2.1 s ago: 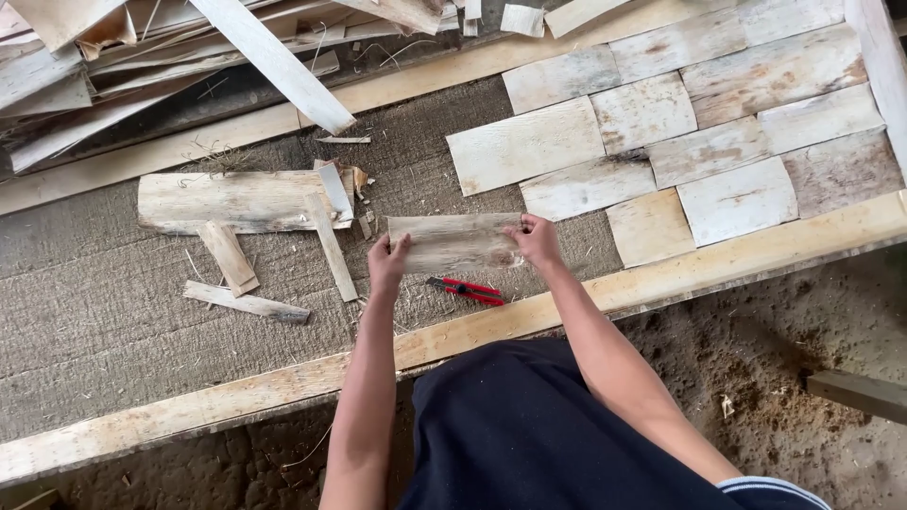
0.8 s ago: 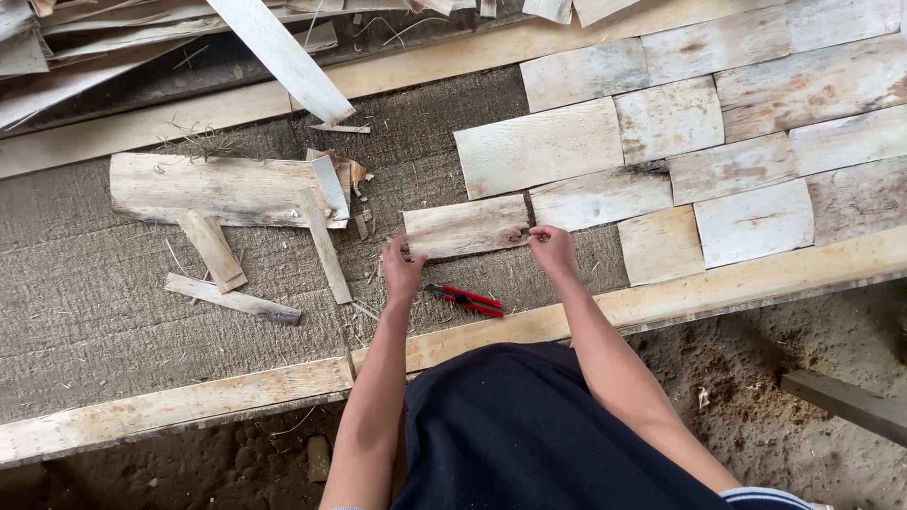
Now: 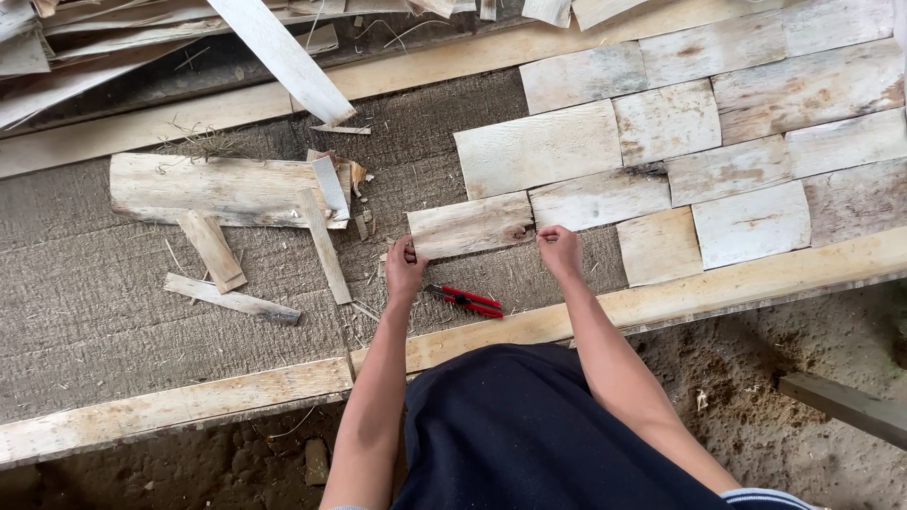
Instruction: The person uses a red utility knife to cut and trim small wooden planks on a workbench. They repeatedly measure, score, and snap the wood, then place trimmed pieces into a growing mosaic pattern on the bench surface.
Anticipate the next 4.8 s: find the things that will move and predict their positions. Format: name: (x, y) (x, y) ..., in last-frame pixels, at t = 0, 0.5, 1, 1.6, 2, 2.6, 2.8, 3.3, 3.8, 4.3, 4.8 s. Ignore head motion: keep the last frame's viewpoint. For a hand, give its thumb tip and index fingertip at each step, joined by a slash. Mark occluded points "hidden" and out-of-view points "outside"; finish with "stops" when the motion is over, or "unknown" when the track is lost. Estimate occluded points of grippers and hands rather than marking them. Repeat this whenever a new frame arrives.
rectangular veneer piece with dark knot: (471, 225) (471, 225) (465, 224) (462, 114) (462, 92) stops
left hand: (427, 262)/(410, 237) (429, 260)/(411, 237) (417, 258)/(401, 239) (408, 144)/(395, 129) (413, 123)/(400, 107) (416, 122)/(400, 105) (417, 121)/(398, 99) (418, 120)/(402, 101) (418, 120)/(404, 104) (421, 119)/(400, 105) (437, 187)/(450, 201)
right hand: (535, 239)/(535, 236) (534, 239)/(534, 234) (526, 233)/(533, 226) (532, 123)/(531, 119) (529, 95)/(530, 92) (529, 98)/(527, 94) (532, 95)/(530, 89) (514, 97)/(506, 75) (511, 104)/(505, 80) (507, 111)/(508, 85) (472, 211)/(481, 217)

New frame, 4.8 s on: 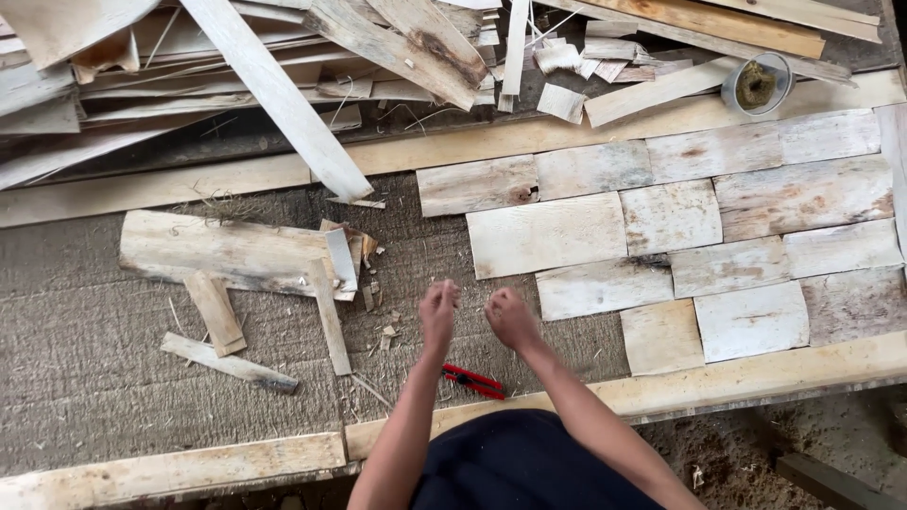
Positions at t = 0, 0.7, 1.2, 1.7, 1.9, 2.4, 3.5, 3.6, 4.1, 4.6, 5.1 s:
red utility knife: (471, 381) (471, 381) (470, 382) (593, 375) (598, 391) (439, 369) (388, 420) (389, 423) (341, 454) (211, 369) (215, 326)
narrow straight pale wood strip: (330, 319) (330, 319) (330, 319) (331, 312) (328, 309) (349, 316) (378, 354) (389, 353) (369, 370) (391, 369) (307, 372)
left hand: (451, 285)/(462, 300) (393, 396)/(400, 383) (356, 394)/(345, 383) (349, 363)/(328, 356) (350, 365)/(328, 356) (362, 386)/(366, 372) (409, 426)/(402, 409) (407, 434)/(401, 422) (352, 488)/(357, 443) (233, 367)/(224, 376) (242, 341)/(221, 340)
right hand: (482, 308)/(490, 313) (465, 409)/(478, 360) (486, 392)/(485, 385) (574, 395)/(586, 384) (566, 406)/(588, 400) (437, 386)/(435, 381) (394, 396)/(394, 383) (385, 396)/(387, 397) (352, 402)/(356, 391) (368, 385)/(371, 376) (303, 414)/(317, 409)

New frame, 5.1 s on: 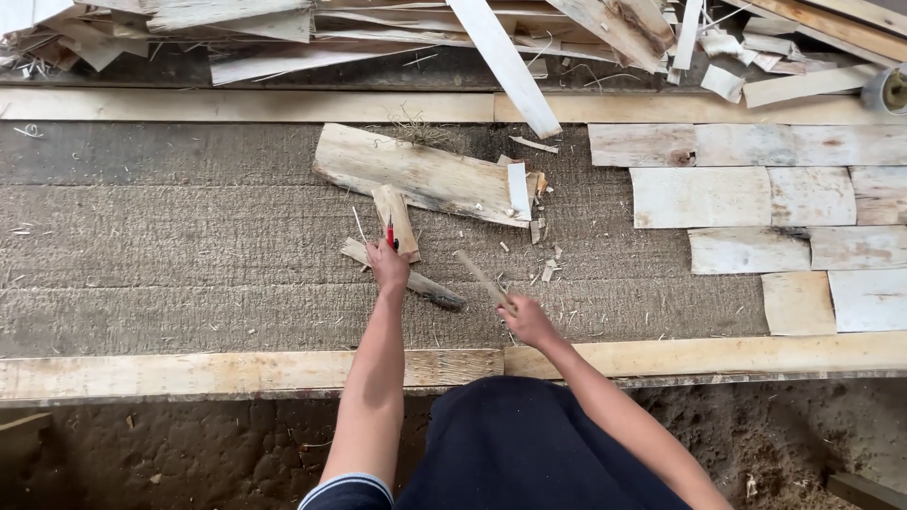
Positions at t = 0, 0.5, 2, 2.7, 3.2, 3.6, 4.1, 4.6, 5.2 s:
red utility knife: (390, 237) (382, 231) (482, 257) (479, 243) (475, 214) (467, 228) (423, 264) (373, 283) (376, 282)
narrow straight pale wood strip: (486, 282) (447, 283) (550, 248) (671, 86) (545, 158) (542, 187) (552, 222) (463, 170) (403, 71)
short tan wood piece: (395, 222) (400, 219) (499, 234) (688, 8) (704, 49) stops
wood strip with dark tip: (411, 279) (411, 279) (482, 204) outside outside stops
wide weathered wood plank: (421, 176) (421, 176) (421, 176) (421, 176) (421, 176) (405, 180) (370, 176) (359, 211) (356, 213)
small white veneer offcut: (519, 190) (519, 190) (519, 190) (519, 190) (519, 190) (509, 211) (498, 238) stops
tuft of wood fibres: (418, 130) (418, 130) (418, 130) (418, 130) (418, 130) (418, 130) (418, 130) (418, 130) (375, 51)
left hand: (413, 253)/(394, 250) (414, 247)/(390, 242) (522, 272)/(499, 264) (503, 243)/(495, 243) (496, 207)/(484, 213) (481, 229)/(474, 225) (434, 261)/(432, 258) (389, 283)/(380, 279) (389, 280)/(385, 284)
right hand: (492, 313)/(499, 314) (449, 307)/(468, 301) (514, 269)/(524, 258) (637, 99)/(644, 107) (514, 197)/(540, 190) (521, 226)/(530, 219) (549, 244)/(543, 253) (480, 193)/(476, 185) (405, 91)/(415, 111)

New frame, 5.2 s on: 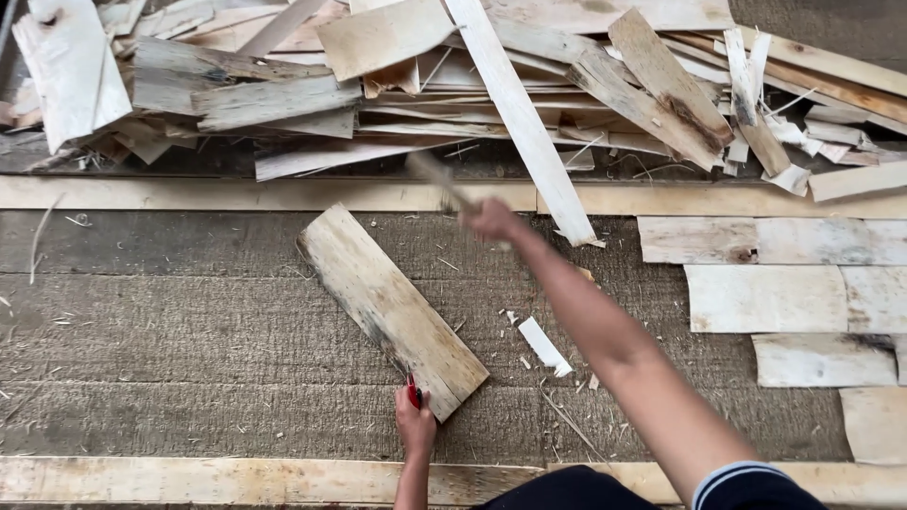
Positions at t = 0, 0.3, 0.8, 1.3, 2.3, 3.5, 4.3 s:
narrow straight pale wood strip: (453, 195) (569, 135) (604, 190) (635, 258) (604, 311) (633, 380) (551, 389)
long white veneer strip: (514, 106) (514, 106) (545, 100) (578, 156) stops
tuft of wood fibres: (422, 164) (528, 85) (528, 85) (528, 85) (528, 85) hidden hidden
right hand: (455, 213)/(464, 233) (553, 175)/(564, 176) (605, 217)/(606, 214) (635, 283)/(639, 273) (603, 328)/(602, 315) (626, 408)/(627, 397) (546, 412)/(546, 395)

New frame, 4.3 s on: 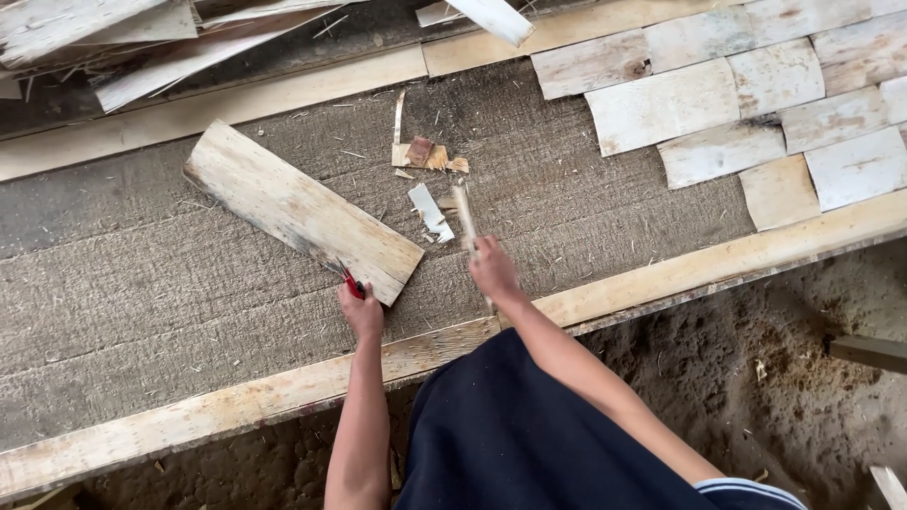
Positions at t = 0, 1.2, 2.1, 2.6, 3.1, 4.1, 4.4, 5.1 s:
red utility knife: (351, 283) (346, 293) (313, 268) stops
narrow straight pale wood strip: (471, 238) (454, 170) (443, 163) stops
wide weathered wood plank: (303, 211) (305, 216) (276, 220) stops
small white veneer offcut: (429, 211) (429, 211) (429, 211) (429, 211) (386, 236) (406, 220) (415, 226) (398, 160)
orange-tan wood scrap: (422, 156) (422, 156) (372, 187) (375, 186) (377, 215) (401, 205) (404, 211) (392, 152)
small square wood chip: (419, 149) (419, 149) (419, 149) (419, 149) (419, 149) hidden hidden (401, 138)
left hand: (369, 284)/(362, 286) (360, 287)/(351, 282) (310, 282)/(299, 270) (305, 276)/(298, 268) stops
right hand: (469, 258)/(467, 244) (452, 189)/(454, 178) (375, 183)/(365, 160) (374, 194)/(377, 179) (371, 238)/(373, 220) (386, 218)/(373, 183) (393, 227)/(387, 192) (376, 163)/(370, 147)

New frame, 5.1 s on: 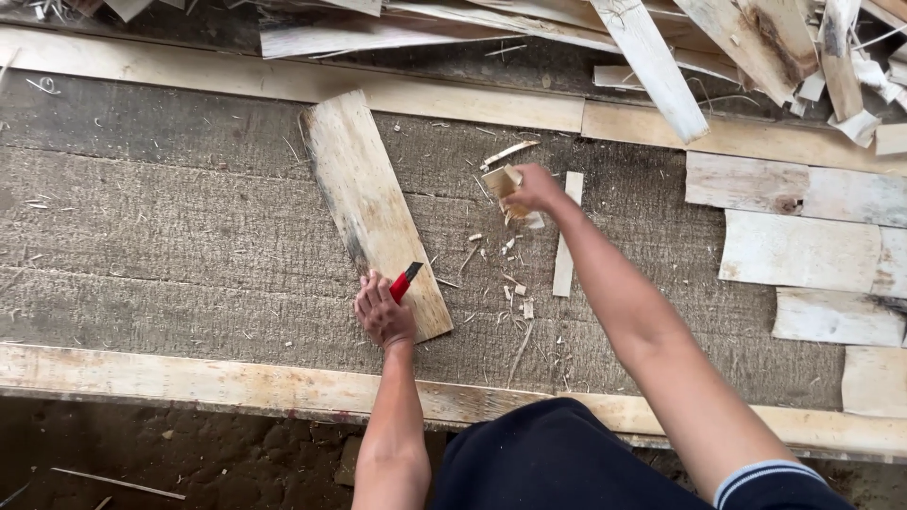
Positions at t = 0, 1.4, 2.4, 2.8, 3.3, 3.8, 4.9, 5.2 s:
red utility knife: (402, 282) (403, 281) (403, 283) (391, 254) (404, 212) stops
small white veneer offcut: (534, 221) (534, 252) hidden hidden hidden hidden hidden hidden
orange-tan wood scrap: (502, 186) (508, 211) (544, 31) outside stops
small square wood chip: (513, 174) (518, 201) outside stops
left hand: (390, 291)/(390, 283) (390, 292)/(392, 282) (393, 294)/(391, 285) (382, 271)/(379, 257) (389, 211)/(385, 194) stops
right hand: (503, 208)/(502, 189) (511, 231)/(512, 219) (545, 269)/(562, 266) (556, 247)/(567, 244) (495, 12)/(496, 9) outside outside outside

